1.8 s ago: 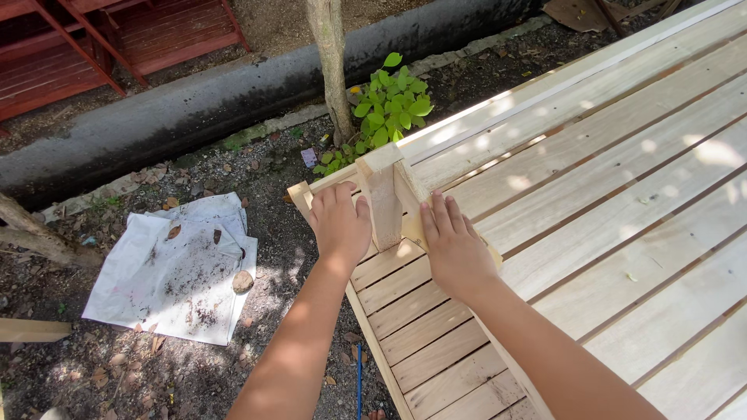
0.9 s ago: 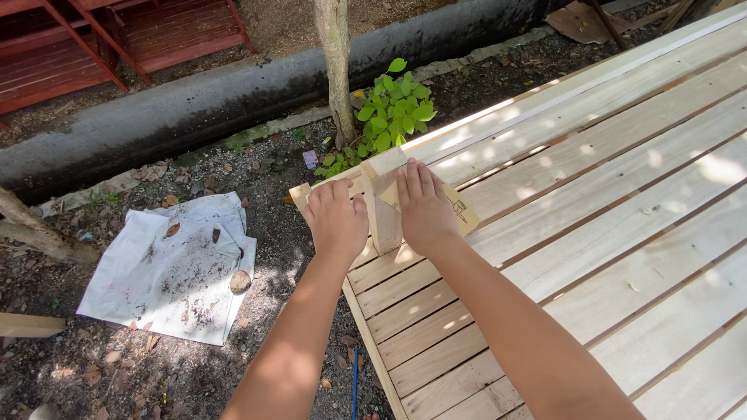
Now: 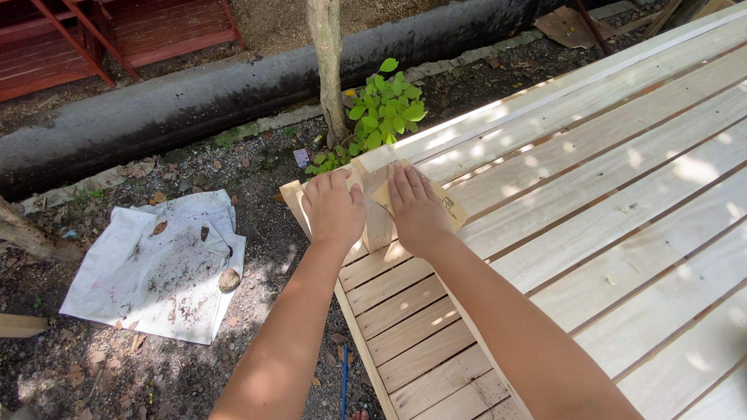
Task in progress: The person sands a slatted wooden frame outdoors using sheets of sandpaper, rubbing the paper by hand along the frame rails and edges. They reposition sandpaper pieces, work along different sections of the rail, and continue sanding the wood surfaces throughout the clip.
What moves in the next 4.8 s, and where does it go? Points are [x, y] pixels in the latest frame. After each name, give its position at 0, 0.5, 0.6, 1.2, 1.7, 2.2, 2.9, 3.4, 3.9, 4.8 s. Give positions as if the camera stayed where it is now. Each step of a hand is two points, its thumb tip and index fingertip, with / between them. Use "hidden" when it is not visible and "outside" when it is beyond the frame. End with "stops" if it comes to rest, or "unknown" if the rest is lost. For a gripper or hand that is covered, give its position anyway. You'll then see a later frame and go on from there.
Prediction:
folded sandpaper sheet: [427, 203] [441, 235] [426, 210] [434, 224] [464, 256] [428, 202] [425, 202] [423, 216] [483, 275] [448, 232]
left hand: [358, 192]/[347, 177] [364, 190]/[354, 174] [363, 190]/[354, 175] [357, 188]/[347, 173] [359, 187]/[350, 173] [366, 188]/[358, 175] [362, 185]/[353, 169] [352, 178]/[343, 163] [369, 186]/[362, 170] [357, 179]/[349, 164]
right hand: [394, 215]/[393, 175] [410, 238]/[410, 198] [394, 213]/[395, 173] [399, 241]/[408, 200] [426, 288]/[427, 242] [389, 211]/[398, 173] [384, 208]/[395, 167] [387, 222]/[396, 182] [440, 308]/[444, 259] [406, 246]/[414, 207]

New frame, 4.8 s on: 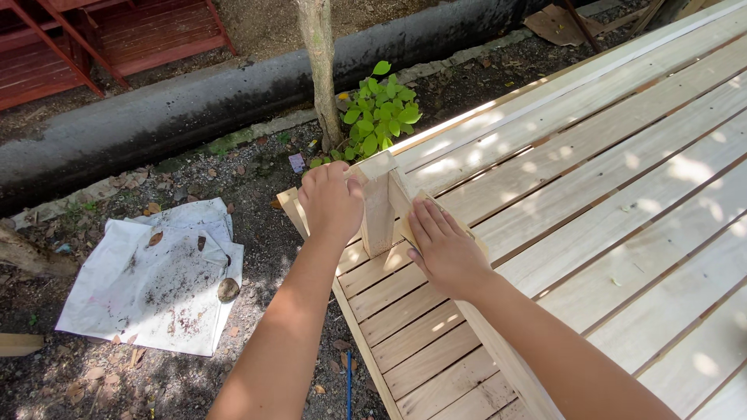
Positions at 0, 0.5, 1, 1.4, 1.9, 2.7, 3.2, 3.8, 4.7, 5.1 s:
folded sandpaper sheet: [448, 233] [474, 259] [423, 199] [452, 243] [465, 256] [451, 245] [544, 367] [488, 296] [479, 245] [475, 241]
left hand: [354, 183]/[346, 168] [360, 183]/[352, 169] [366, 176]/[357, 163] [356, 188]/[340, 155] [366, 189]/[349, 157] [376, 197]/[360, 163] [419, 259]/[398, 222] [405, 230]/[387, 197] [386, 198]/[375, 171] [383, 218]/[371, 195]
right hand: [407, 249]/[412, 209] [432, 287]/[433, 242] [380, 211]/[389, 172] [413, 263]/[417, 222] [424, 284]/[426, 239] [412, 253]/[419, 210] [506, 397]/[506, 340] [452, 305]/[457, 259] [486, 248]/[462, 264] [476, 264]/[473, 265]

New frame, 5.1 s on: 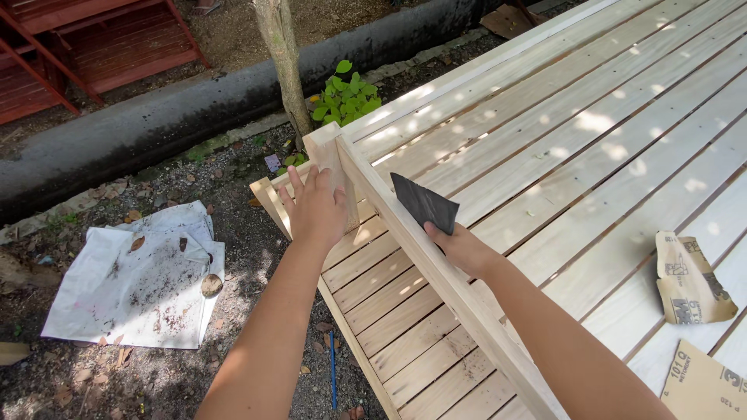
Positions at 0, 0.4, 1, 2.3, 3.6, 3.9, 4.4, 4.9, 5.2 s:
folded sandpaper sheet: [425, 207] [413, 203] [444, 237] [427, 224] [393, 182] [369, 152] [456, 195] [469, 245] [482, 269]
left hand: [339, 189]/[328, 171] [356, 194]/[343, 177] [369, 204]/[356, 186] [360, 194]/[350, 178] [325, 159]/[314, 144] [334, 163]/[324, 148] [395, 197]/[380, 176] [405, 203]/[379, 180] [400, 208]/[371, 187]
right hand: [424, 224]/[427, 230] [414, 220]/[418, 228] [446, 258]/[444, 264] [429, 241]/[430, 243] [389, 189]/[391, 198] [368, 160]/[363, 177] [424, 217]/[421, 195] [433, 265]/[423, 241] [450, 296]/[432, 269]

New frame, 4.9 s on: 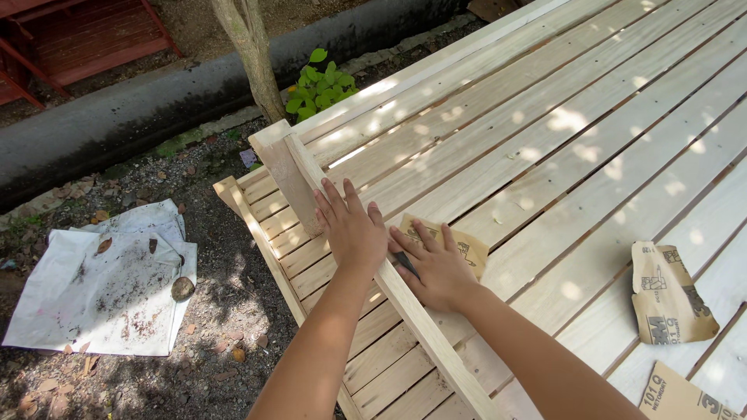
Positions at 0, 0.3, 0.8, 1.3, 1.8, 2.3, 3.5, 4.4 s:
folded sandpaper sheet: [441, 249] [452, 275] [464, 293] [467, 293] [443, 265] [440, 263] [498, 331] [480, 314]
left hand: [372, 204]/[344, 179] [367, 209]/[336, 187] [367, 218]/[336, 195] [376, 231]/[345, 208] [371, 237]/[343, 213] [369, 239]/[340, 216] [400, 271]/[368, 244] [393, 272]/[361, 246]
right hand: [403, 270]/[393, 244] [417, 305]/[400, 274] [436, 324]/[417, 293] [440, 322]/[420, 292] [413, 293]/[396, 266] [404, 287]/[390, 259] [473, 367]/[447, 331] [449, 345]/[428, 314]

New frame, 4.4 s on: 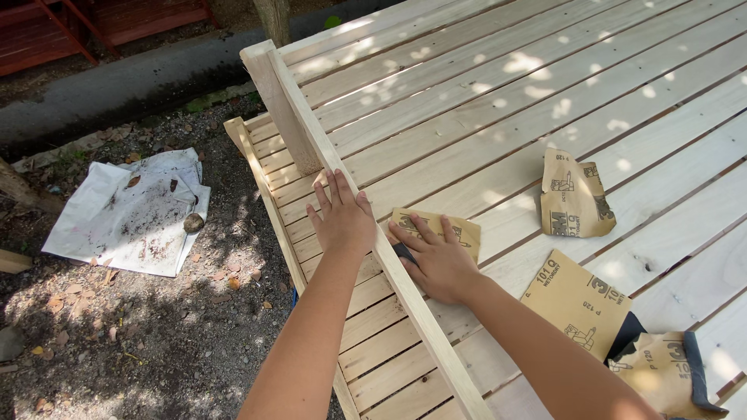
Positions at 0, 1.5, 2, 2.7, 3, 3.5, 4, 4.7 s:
folded sandpaper sheet: [435, 240] [458, 260] [467, 279] [433, 234] [481, 304] [443, 251] [413, 206] [426, 217]
flat tan sandpaper sheet: [577, 307] [553, 282] [531, 267] [536, 258] [546, 270] stops
left hand: [360, 194]/[336, 171] [394, 238]/[371, 209] [405, 259]/[381, 227] [384, 229]/[359, 201] [382, 226]/[358, 199] [371, 217]/[346, 191] stops
right hand: [403, 262]/[390, 239] [428, 286]/[410, 258] [439, 307]/[421, 278] [401, 259]/[385, 228] [450, 337]/[426, 300] [410, 280]/[392, 249] [376, 227]/[363, 197] [384, 237]/[373, 205]

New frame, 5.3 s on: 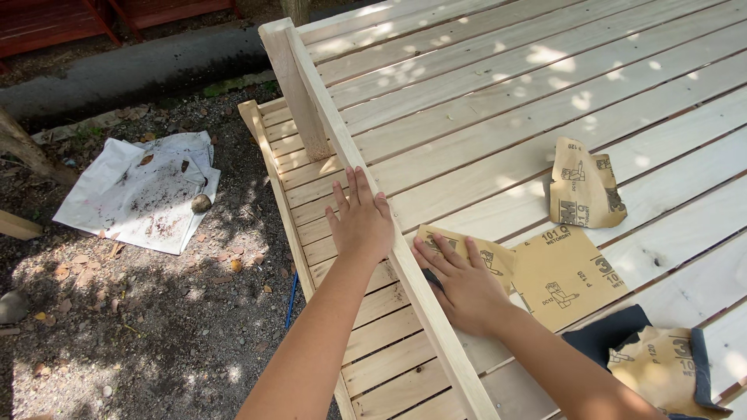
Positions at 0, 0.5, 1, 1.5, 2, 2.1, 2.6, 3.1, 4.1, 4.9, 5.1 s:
folded sandpaper sheet: [465, 260] [438, 224] [398, 159] [438, 225] [419, 197] [441, 232] [387, 141] [420, 190] [406, 211] [402, 204] [387, 194]
left hand: [379, 195]/[356, 168] [368, 178]/[348, 153] [362, 168]/[342, 144] [363, 167]/[342, 143] [355, 160]/[336, 137] stops
right hand: [427, 286]/[413, 249] [413, 257]/[397, 223] [363, 172]/[358, 154] [408, 250]/[390, 223] [395, 225]/[377, 197] [414, 264]/[393, 233] [355, 161]/[346, 133] [386, 207]/[376, 180] [391, 212]/[383, 227] [389, 200]/[375, 208] [373, 178]/[366, 169]

